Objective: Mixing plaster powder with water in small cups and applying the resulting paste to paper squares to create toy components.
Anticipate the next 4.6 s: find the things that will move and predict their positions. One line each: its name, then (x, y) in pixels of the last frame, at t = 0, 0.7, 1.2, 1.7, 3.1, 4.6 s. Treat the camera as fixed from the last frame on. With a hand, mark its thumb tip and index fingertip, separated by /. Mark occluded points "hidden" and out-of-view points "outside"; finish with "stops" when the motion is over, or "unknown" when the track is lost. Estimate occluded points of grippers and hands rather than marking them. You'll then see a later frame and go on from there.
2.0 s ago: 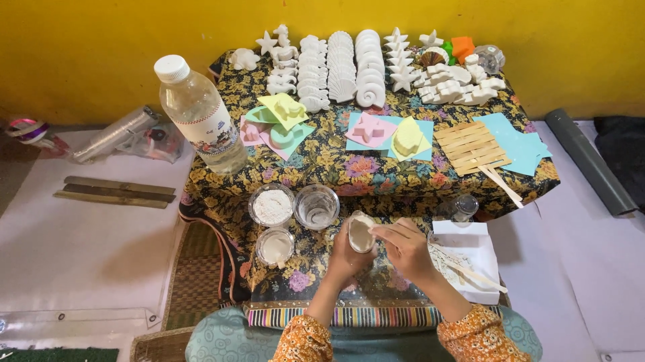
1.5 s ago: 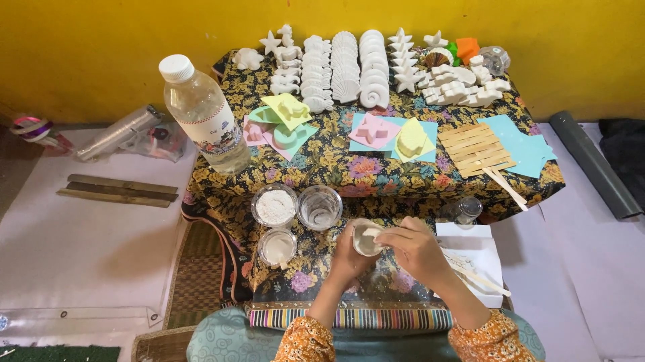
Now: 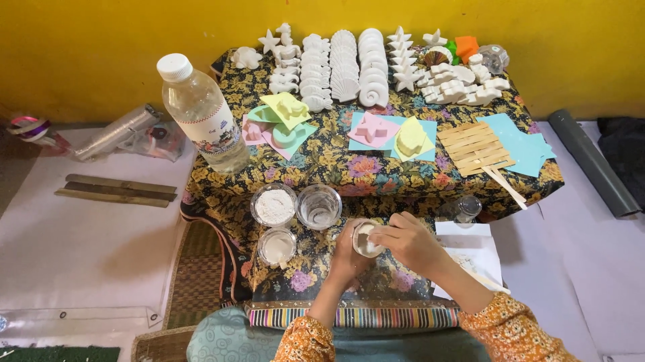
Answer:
left hand: (384, 252)/(371, 222) (383, 251)/(368, 219) (382, 247)/(368, 219) (374, 246)/(360, 215) stops

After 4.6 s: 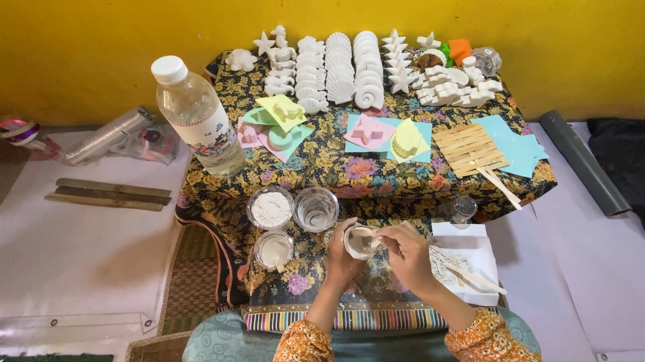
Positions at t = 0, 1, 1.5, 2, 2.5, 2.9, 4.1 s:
plaster-coated plastic spoon: (375, 240) (366, 242) (369, 238) (374, 234) (371, 231) (369, 229) (373, 244)
yellow square seahorse mold: (282, 111) (282, 111) (282, 111) (282, 111) (268, 99) (374, 118) (384, 262)
right hand: (382, 234)/(373, 238) (376, 235)/(373, 249) (377, 235)/(370, 237) (286, 150)/(292, 107) (280, 116)/(279, 102) (390, 118)/(389, 101) (375, 253)/(371, 248)

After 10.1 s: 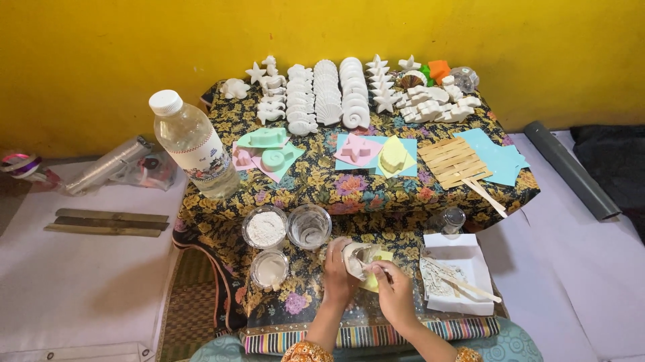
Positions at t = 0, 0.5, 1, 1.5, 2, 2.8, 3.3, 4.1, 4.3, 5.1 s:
small clear plaster mixing cup: (358, 259) (352, 259) (351, 260) (355, 255) (350, 259) (351, 259) (358, 258) (344, 258) stops
plaster-coated plastic spoon: (365, 265) (359, 261) (359, 257) (367, 260) (351, 255) (358, 260) (369, 261) (380, 253) (393, 255) (403, 259)
left hand: (367, 262)/(349, 240) (367, 264)/(347, 241) (367, 264)/(346, 242) (367, 259)/(345, 239) (364, 263)/(344, 242) (366, 265)/(348, 241) (371, 264)/(351, 241) (364, 272)/(335, 242) (355, 293)/(322, 265) (374, 284)/(366, 284)
right hand: (374, 269)/(369, 263) (370, 263)/(358, 265) (373, 261)/(361, 259) (379, 258)/(371, 256) (368, 267)/(355, 269) (374, 260)/(363, 258) (382, 257)/(376, 254) (401, 248)/(395, 246) (414, 253)/(406, 249) (421, 255)/(413, 252)

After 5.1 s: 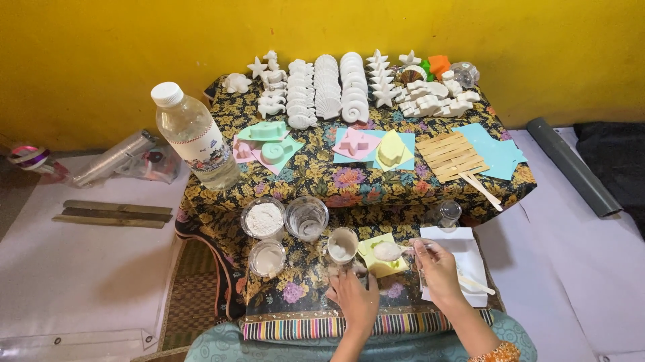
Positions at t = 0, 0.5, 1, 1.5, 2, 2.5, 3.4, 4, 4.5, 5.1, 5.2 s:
plaster-coated plastic spoon: (399, 249) (408, 246) (408, 246) (400, 247) (391, 250) (387, 252) (394, 255) (394, 260) (405, 252) (426, 247) (426, 248)
left hand: (371, 274)/(363, 274) (383, 269)/(366, 255) (370, 268)/(364, 260) (371, 269)/(363, 262) (372, 271)/(364, 263) (371, 271)/(364, 262) (377, 277)/(376, 264) stops
right hand: (417, 245)/(410, 243) (426, 240)/(420, 237) (422, 238)/(418, 237) (410, 247)/(405, 242) (402, 253)/(395, 247) (400, 258)/(391, 251) (398, 252)/(396, 247) (400, 259)/(395, 254) (412, 248)/(409, 244) (454, 244)/(448, 242) (453, 245)/(448, 242)

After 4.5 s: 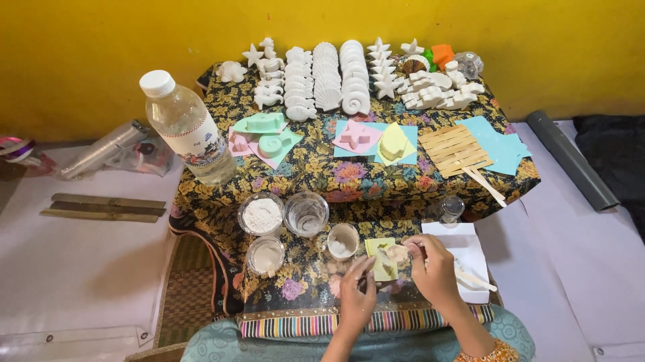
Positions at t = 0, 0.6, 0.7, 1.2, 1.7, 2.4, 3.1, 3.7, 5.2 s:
small clear plaster mixing cup: (343, 241) (343, 241) (343, 241) (343, 241) (342, 245) (346, 265) (366, 253) (335, 252) (335, 252)
plaster-coated plastic spoon: (404, 251) (424, 245) (424, 246) (416, 245) (346, 239) (354, 259) (382, 262) (395, 252) (386, 261)
yellow square seahorse mold: (381, 259) (385, 261) (383, 261) (380, 266) (373, 274) (373, 274) (373, 274) (373, 274) (380, 265)
left hand: (373, 276)/(375, 259) (374, 280)/(377, 261) (373, 278)/(375, 260) (369, 281)/(364, 263) (355, 264)/(330, 243) (362, 264)/(340, 245) (353, 253)/(357, 234) (349, 282)/(313, 259) (367, 273)/(368, 274)
right hand: (411, 248)/(408, 243) (453, 243)/(447, 240) (452, 244)/(446, 240) (443, 243)/(437, 239) (358, 246)/(351, 238) (366, 265)/(355, 263) (390, 262)/(383, 259) (414, 251)/(407, 247) (402, 268)/(395, 261)

